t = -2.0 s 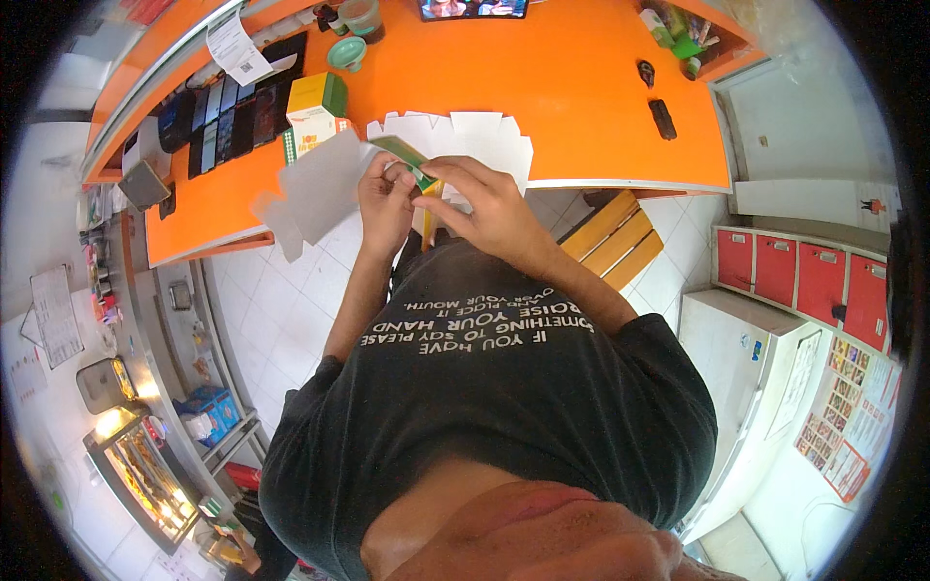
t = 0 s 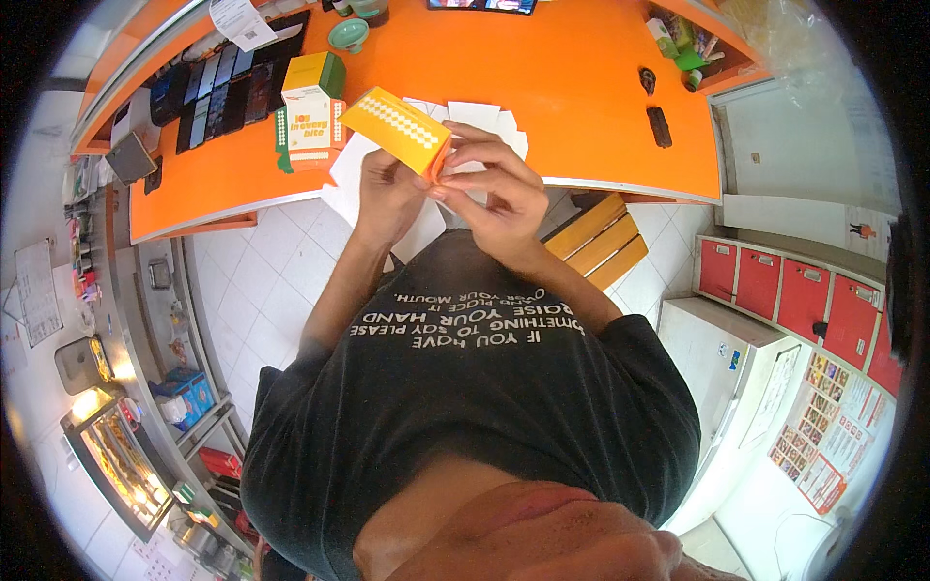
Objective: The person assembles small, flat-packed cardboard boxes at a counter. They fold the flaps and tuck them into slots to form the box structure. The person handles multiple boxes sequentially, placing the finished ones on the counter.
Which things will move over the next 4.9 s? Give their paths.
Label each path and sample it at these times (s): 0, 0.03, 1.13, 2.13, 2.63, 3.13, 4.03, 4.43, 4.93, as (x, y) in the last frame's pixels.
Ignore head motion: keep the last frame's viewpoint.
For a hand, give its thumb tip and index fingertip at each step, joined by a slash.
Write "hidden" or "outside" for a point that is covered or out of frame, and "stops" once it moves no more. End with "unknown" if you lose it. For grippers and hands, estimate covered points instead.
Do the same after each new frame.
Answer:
yellow, green and orange printed cardboard box: (397, 145) (398, 145) (379, 135) (365, 137) (347, 139) (324, 134) (291, 188) (292, 129) (314, 105)
left hand: (424, 175)/(432, 145) (422, 175)/(434, 143) (382, 192)/(384, 179) (409, 163)/(397, 134) (384, 158)/(374, 131) (364, 149)/(360, 130) (269, 151)/(319, 125) (234, 166)/(277, 124) (243, 88)/(234, 81)
right hand: (435, 192)/(438, 178) (435, 193)/(436, 178) (418, 198)/(407, 130) (423, 155)/(418, 150) (392, 149)/(385, 133) (355, 150)/(347, 140) (321, 154)/(313, 81) (299, 109)/(290, 56) (312, 98)/(291, 69)

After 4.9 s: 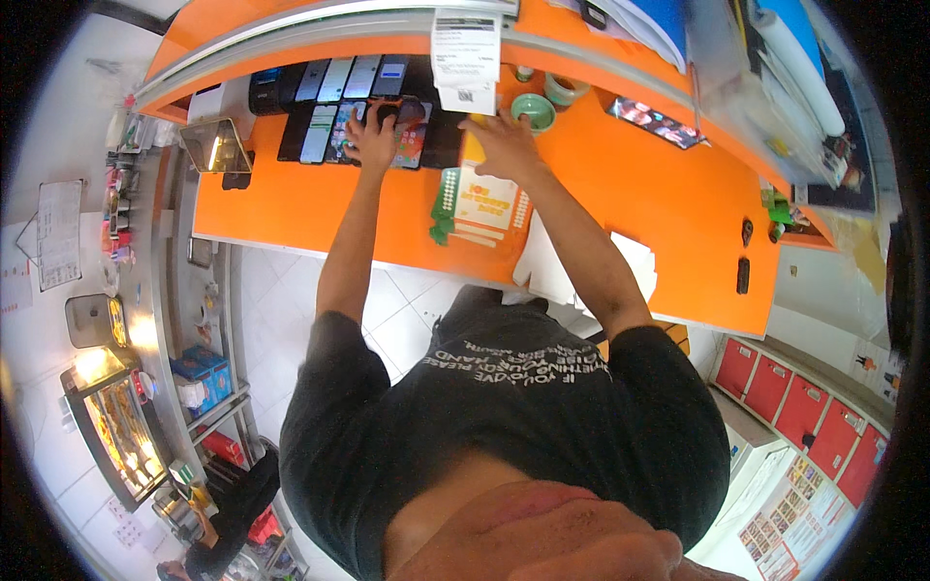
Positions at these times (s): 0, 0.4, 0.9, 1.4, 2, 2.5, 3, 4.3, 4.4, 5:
left hand: (391, 117)/(377, 102) (398, 88)/(391, 73) (390, 86)/(372, 71) (420, 193)/(401, 177) (402, 87)/(393, 75) (354, 128)/(343, 111) (362, 163)/(344, 135) (342, 135)/(344, 121) (338, 140)/(341, 129) (340, 147)/(342, 126)
right hand: (484, 173)/(466, 128) (483, 193)/(473, 144) (472, 189)/(472, 144) (515, 200)/(532, 174) (620, 297)/(631, 289) (628, 291)/(637, 283) (620, 283)/(636, 277) stops

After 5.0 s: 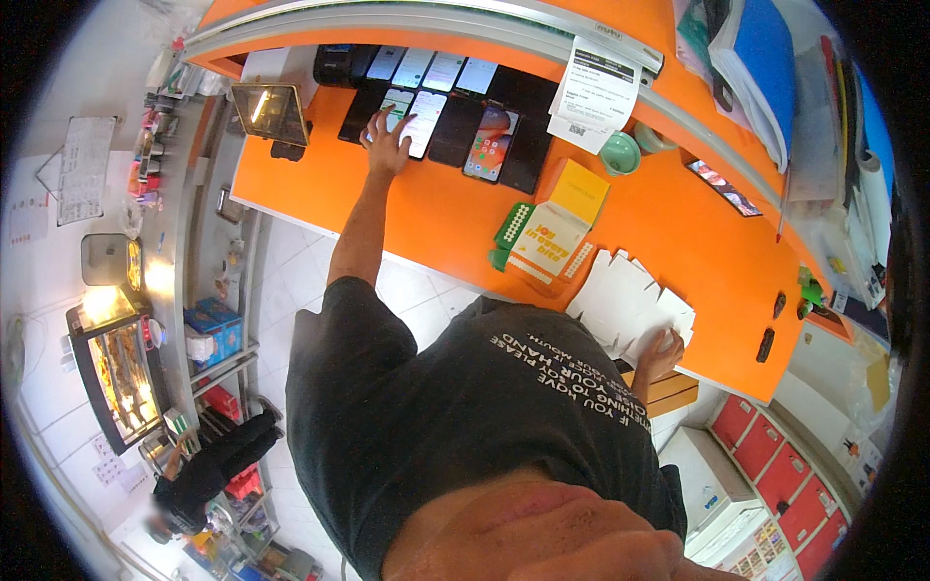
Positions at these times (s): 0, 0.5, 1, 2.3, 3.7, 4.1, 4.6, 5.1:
black smartphone with dark screen: (455, 131) (455, 131) (455, 131) (356, 200) (354, 110) (353, 110) (352, 109) (345, 121)
smartphone with lit white screen: (423, 123) (423, 123) (423, 123) (419, 123) (452, 143) stops
smartphone with green and white screen: (392, 110) (392, 110) (392, 110) (392, 110) (425, 130) stops
black smartphone with dark screen: (360, 113) (360, 113) (360, 113) (360, 113) (390, 119) stops
left hand: (406, 138)/(411, 115) (418, 139)/(412, 117) (452, 176)/(433, 157) (365, 233)/(330, 201) (410, 171)/(379, 123) (410, 167)/(390, 112) (395, 160)/(378, 116) (403, 203)/(393, 173)
right hand: (662, 330)/(673, 330) (664, 328)/(674, 328) (662, 328)/(674, 328) (408, 176)/(405, 148) (494, 159)/(533, 145) (480, 167)/(515, 145) (487, 161)/(521, 136) (431, 175)/(440, 142)

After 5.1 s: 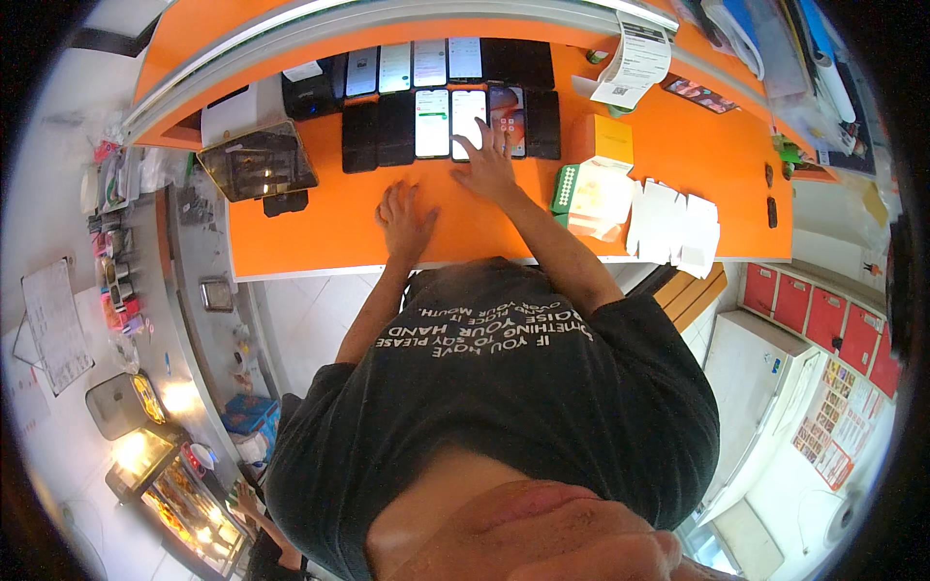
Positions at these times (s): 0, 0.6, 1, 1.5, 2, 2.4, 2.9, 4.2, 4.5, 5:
white paper receipt: (302, 71) (302, 71) (302, 71) (302, 71) (302, 71) (303, 71) (300, 73) (347, 50) (335, 40) (358, 45)
left hand: (436, 210)/(415, 184) (438, 206)/(418, 184) (437, 205)/(415, 184) (373, 87)/(330, 78) (381, 96)/(335, 79) (382, 98)/(334, 77) (384, 98)/(338, 75) (378, 100)/(333, 78) (375, 95)/(336, 85) (425, 209)/(400, 195)
right hand: (455, 172)/(454, 136) (444, 170)/(446, 152) (418, 99)/(424, 80) (303, 37)/(312, 19) (300, 51)/(310, 34) (312, 59)/(321, 45) (315, 72)/(321, 63) (362, 39)/(361, 15) (347, 47)/(363, 5) (568, 139)/(578, 130)

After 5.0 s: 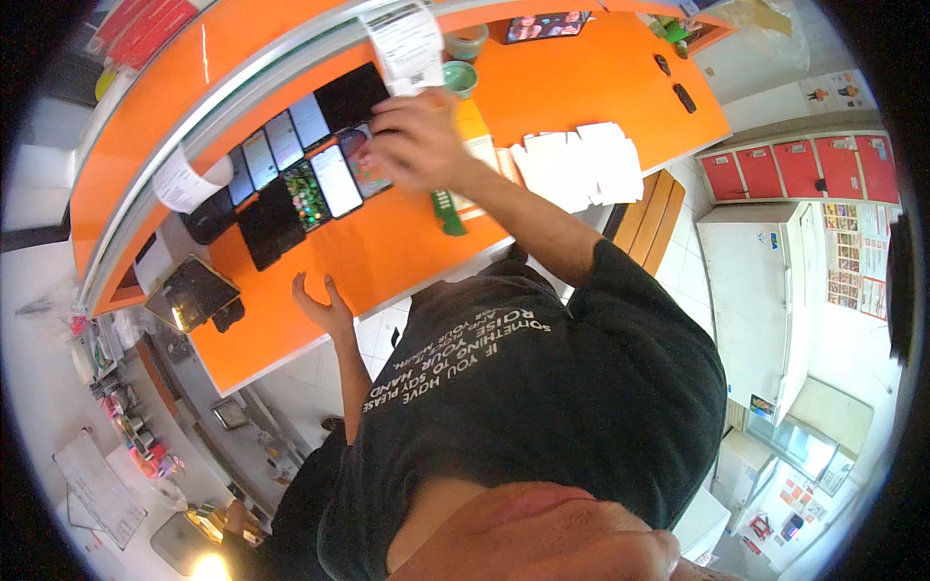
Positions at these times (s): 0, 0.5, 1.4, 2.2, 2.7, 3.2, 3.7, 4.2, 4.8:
yellow, green and orange printed cardboard box: (578, 167) (578, 167) (612, 155) (606, 241) (611, 192) (609, 178) (594, 193) stops
left hand: (326, 273)/(301, 271) (484, 210)/(464, 196) (607, 171)/(596, 152) (586, 200)/(572, 185) (607, 219)/(596, 197) (588, 198)/(574, 182) (586, 194)/(571, 177) (585, 202)/(568, 183) (602, 213)/(596, 195)
right hand: (377, 157)/(377, 144) (588, 158)/(586, 123) (643, 188)/(638, 180) (636, 210)/(636, 199) (639, 216)/(638, 201) (635, 208)/(629, 172) (626, 208)/(621, 189) (626, 214)/(630, 200) (626, 208)/(622, 199)

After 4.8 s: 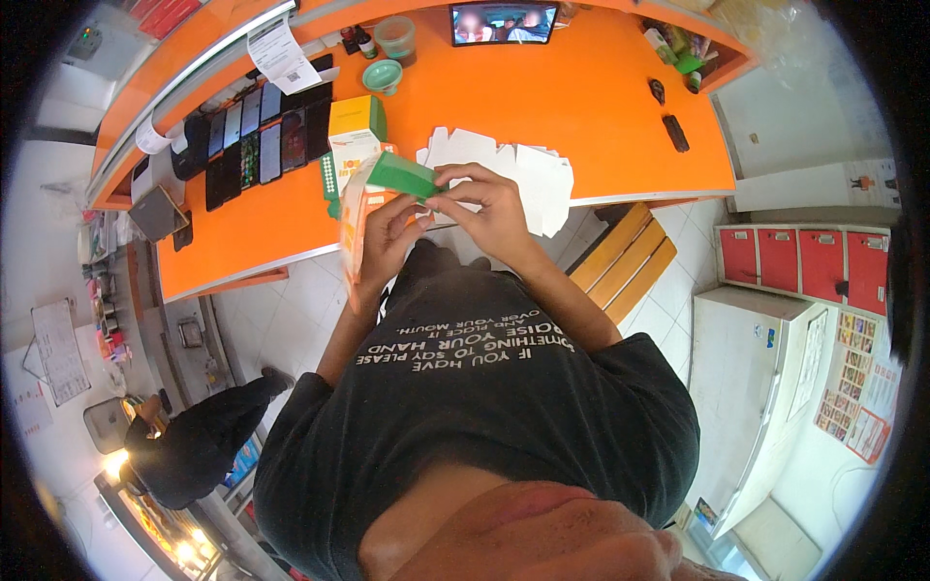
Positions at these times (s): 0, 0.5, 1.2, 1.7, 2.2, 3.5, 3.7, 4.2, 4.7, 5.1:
yellow, green and orange printed cardboard box: (385, 182) (376, 186) (394, 190) (391, 159) (395, 164) (411, 152) (396, 167) (407, 167) stops
left hand: (424, 214)/(426, 193) (428, 217)/(422, 199) (387, 196)/(416, 186) (368, 199)/(385, 168) (426, 195)/(422, 179) (408, 201)/(412, 187) (417, 199)/(422, 187) (423, 189)/(429, 167) (444, 189)/(432, 157) (442, 188)/(432, 167)
right hand: (435, 208)/(437, 198) (433, 204)/(431, 198) (425, 232)/(413, 200) (439, 212)/(428, 198) (446, 199)/(443, 189) (440, 212)/(465, 136) (454, 199)/(460, 156) (448, 195)/(449, 177) (461, 180)/(456, 167) (447, 178)/(441, 170)

